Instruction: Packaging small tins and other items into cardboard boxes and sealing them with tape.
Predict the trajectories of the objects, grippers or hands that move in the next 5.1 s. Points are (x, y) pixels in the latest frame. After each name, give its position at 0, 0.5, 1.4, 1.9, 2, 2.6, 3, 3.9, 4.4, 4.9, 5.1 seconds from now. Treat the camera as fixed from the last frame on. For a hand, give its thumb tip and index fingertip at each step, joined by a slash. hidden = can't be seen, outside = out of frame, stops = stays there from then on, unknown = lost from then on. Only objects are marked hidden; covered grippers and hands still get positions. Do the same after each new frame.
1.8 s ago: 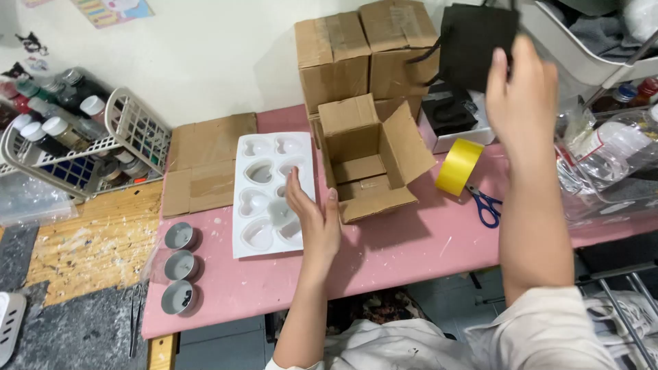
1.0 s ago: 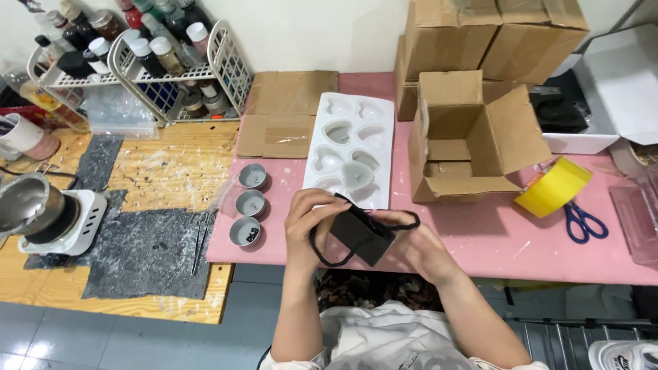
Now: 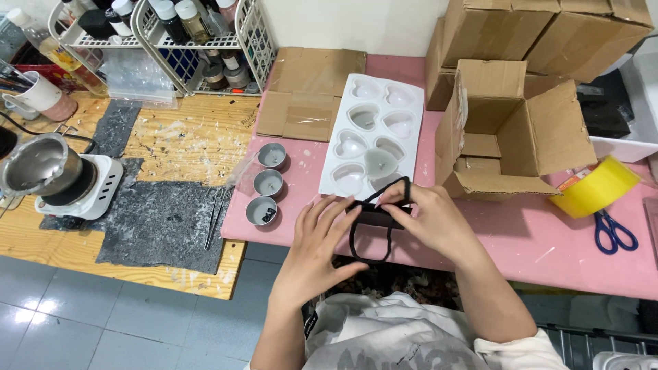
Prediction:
small black paper gift bag: (378, 215) (374, 210) (363, 218) (376, 224) (378, 225) (395, 233) (413, 233) (437, 221) (440, 220) (470, 229) (499, 243)
grey heart-shaped candle: (380, 163) (380, 163) (385, 161) (381, 198) (382, 204) (412, 216) (431, 224) (431, 224) (431, 224) hidden hidden
left hand: (358, 261)/(358, 209) (369, 232)/(361, 221) (365, 248)/(352, 240) (376, 249)/(368, 235) (379, 248)/(368, 234) (401, 254)/(391, 241) (415, 252)/(403, 236) (428, 242)/(417, 230) (431, 239)/(419, 229) (445, 236)/(448, 221) (483, 246)/(481, 228)
right hand: (387, 207)/(385, 197) (376, 201)/(377, 177) (374, 176)/(379, 140) (373, 204)/(386, 182) (374, 210)/(383, 194) (394, 227)/(396, 207) (437, 239)/(433, 221) (602, 121)/(592, 103) (589, 131)/(594, 117) (524, 254)/(544, 203) (510, 265)/(510, 233)

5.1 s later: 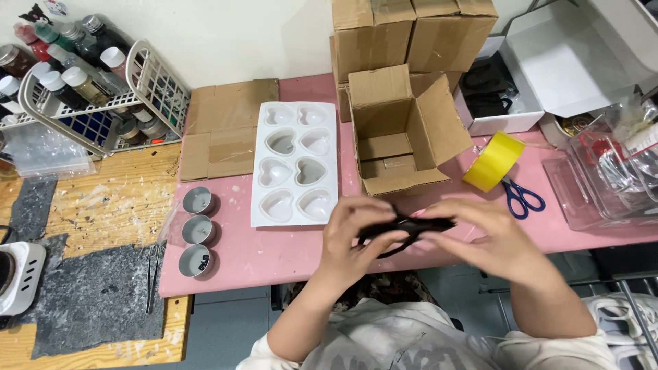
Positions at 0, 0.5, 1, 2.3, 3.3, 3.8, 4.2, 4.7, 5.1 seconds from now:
small black paper gift bag: (405, 227) (431, 113) (393, 176) (374, 175) stops
small cardboard box: (398, 134) (406, 149) (400, 162) (402, 162) (406, 162) (396, 163) (395, 166) (398, 164) (399, 160)
small round metal tin: (198, 230) (198, 230) (198, 230) (198, 230) (327, 169) (423, 165) (426, 172) (420, 169) (412, 166)
left hand: (399, 232)/(391, 216) (379, 215)/(398, 198) (328, 214)/(338, 197) (296, 194)/(278, 181) (347, 183)/(326, 131) (419, 180)/(424, 146) (427, 189)/(423, 151) (417, 174)/(422, 144) (230, 169)/(198, 144)
right hand: (429, 243)/(421, 214) (460, 106)/(461, 76) (408, 160)/(404, 144) (466, 143)/(474, 97) (466, 137)/(475, 98) (456, 158)/(461, 119) (457, 160)/(461, 121) (456, 163)/(457, 123) (457, 157)/(457, 120)

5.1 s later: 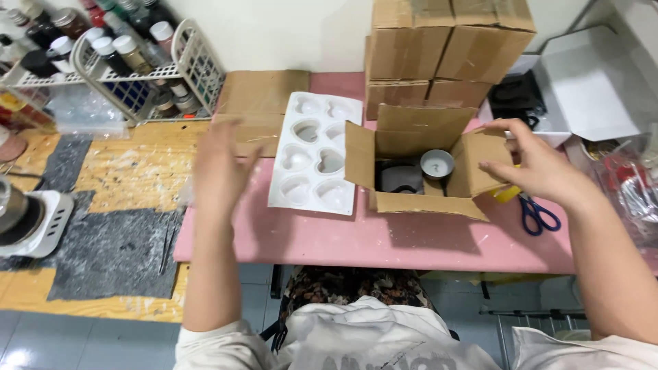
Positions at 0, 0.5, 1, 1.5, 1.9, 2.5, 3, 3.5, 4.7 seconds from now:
small cardboard box: (424, 164) (425, 164) (420, 167) (419, 171) (417, 175) (415, 182) (410, 167) (402, 170) (414, 166)
small round metal tin: (230, 174) (235, 171) (442, 175) (446, 192) (440, 198) (431, 194) (431, 194) hidden hidden
left hand: (262, 149)/(237, 121) (243, 185)/(221, 162) (433, 198)/(448, 159) (431, 205)/(455, 179) (411, 206)/(444, 193) (425, 211)/(442, 192) (326, 207)/(309, 155) (381, 207)/(378, 190) (395, 179)/(392, 148)
right hand: (483, 168)/(487, 131) (486, 164)/(490, 130) (484, 172)/(487, 135) (480, 171)/(482, 135) (484, 172)/(482, 142) (488, 172)/(498, 134) (481, 254)/(459, 172) (434, 203)/(438, 181) (428, 176)/(423, 163)

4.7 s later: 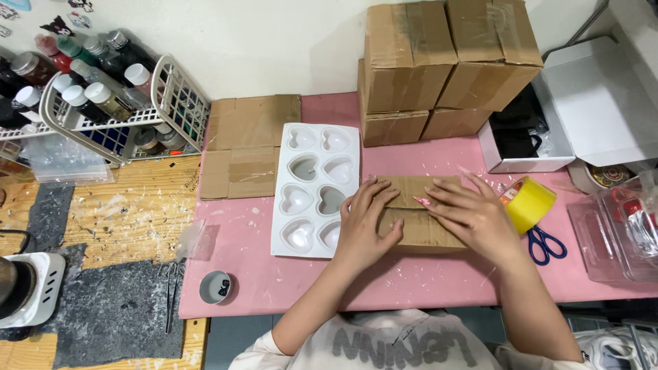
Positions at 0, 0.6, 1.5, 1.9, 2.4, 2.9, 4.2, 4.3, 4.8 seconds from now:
small cardboard box: (419, 211) (412, 210) (410, 211) (413, 211) (413, 208) (413, 209) (411, 204) (408, 208) (336, 173)
white silicone heart mold: (316, 187) (316, 187) (316, 187) (316, 187) (316, 187) (316, 187) (318, 186) (310, 192) (247, 235)
left hand: (399, 226)/(394, 192) (415, 245)/(405, 209) (396, 226)/(393, 216) (406, 212)/(395, 166) (399, 210)/(395, 170) (394, 213)/(396, 170) (280, 192)/(275, 193) (275, 191)/(273, 192) (194, 223)/(193, 219)
right hand: (434, 221)/(428, 208) (427, 236)/(423, 211) (439, 224)/(436, 213) (429, 200)/(445, 171) (418, 213)/(416, 171) (428, 213)/(414, 172) (423, 247)/(443, 192) (422, 253)/(441, 192) (350, 220)/(355, 176)

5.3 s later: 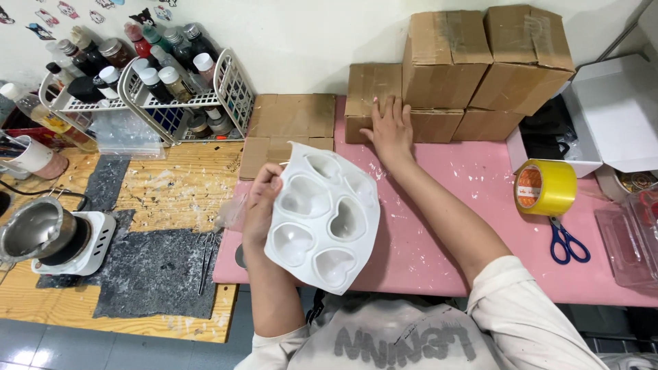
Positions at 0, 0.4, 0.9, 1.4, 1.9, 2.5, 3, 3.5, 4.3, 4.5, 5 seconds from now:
white silicone heart mold: (324, 214) (341, 205) (384, 194) (384, 180) stops
small black paper gift bag: hidden hidden hidden hidden (554, 130) (543, 135) (628, 94) (435, 172) (436, 181) stops
grey heart-shaped candle: hidden hidden (407, 169) (394, 167) stops
left hand: (277, 179)/(281, 178) (308, 165)/(311, 165) (366, 150)/(370, 151) (356, 146)/(359, 142) (411, 224)/(429, 191) (413, 221)/(432, 192) (436, 221)/(432, 186) (412, 183)/(428, 185) (414, 184)/(396, 158) (417, 186)/(425, 164) (412, 183)/(412, 175)
right hand: (362, 132)/(377, 98) (377, 134)/(386, 103) (526, 105)/(571, 93) (437, 173)/(453, 162) (467, 168)/(479, 154) (546, 142)/(543, 115) outside (428, 221)/(434, 211) (449, 195)/(444, 197) (436, 196)/(441, 197) (460, 184)/(464, 190)

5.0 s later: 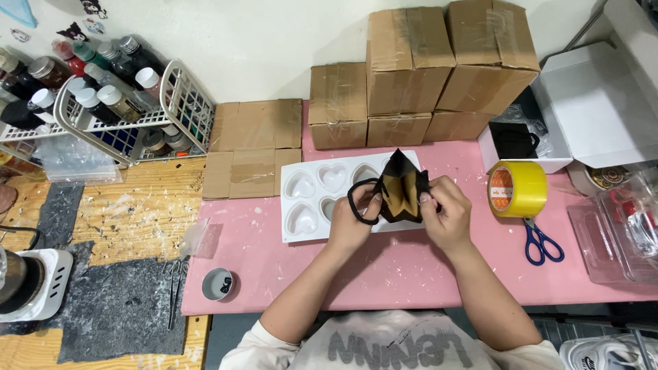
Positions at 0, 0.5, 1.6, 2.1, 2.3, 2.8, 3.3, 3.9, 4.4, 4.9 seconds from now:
small black paper gift bag: (401, 188) (400, 189) (458, 191) (458, 191) (458, 191) (458, 191) (458, 191) (458, 191) (457, 194) (408, 252)
grey heart-shaped candle: (365, 178) (365, 178) (365, 178) (365, 178) (365, 178) (366, 180) (365, 180) (385, 190) stops
left hand: (377, 196)/(377, 186) (386, 199)/(378, 181) (363, 191)/(348, 165) (370, 197)/(344, 164) (371, 197)/(346, 163) (372, 198)/(351, 165) (373, 198)/(350, 168) (372, 206)/(347, 171) (375, 194)/(371, 173) (377, 265)/(380, 260)
right hand: (425, 195)/(430, 200) (414, 198)/(428, 173) (362, 167)/(365, 152) (360, 167)/(361, 156) (360, 162)/(362, 149) (359, 171)/(357, 150) (367, 183)/(368, 175) (408, 181)/(416, 161) (460, 195)/(471, 172) (405, 236)/(396, 217)

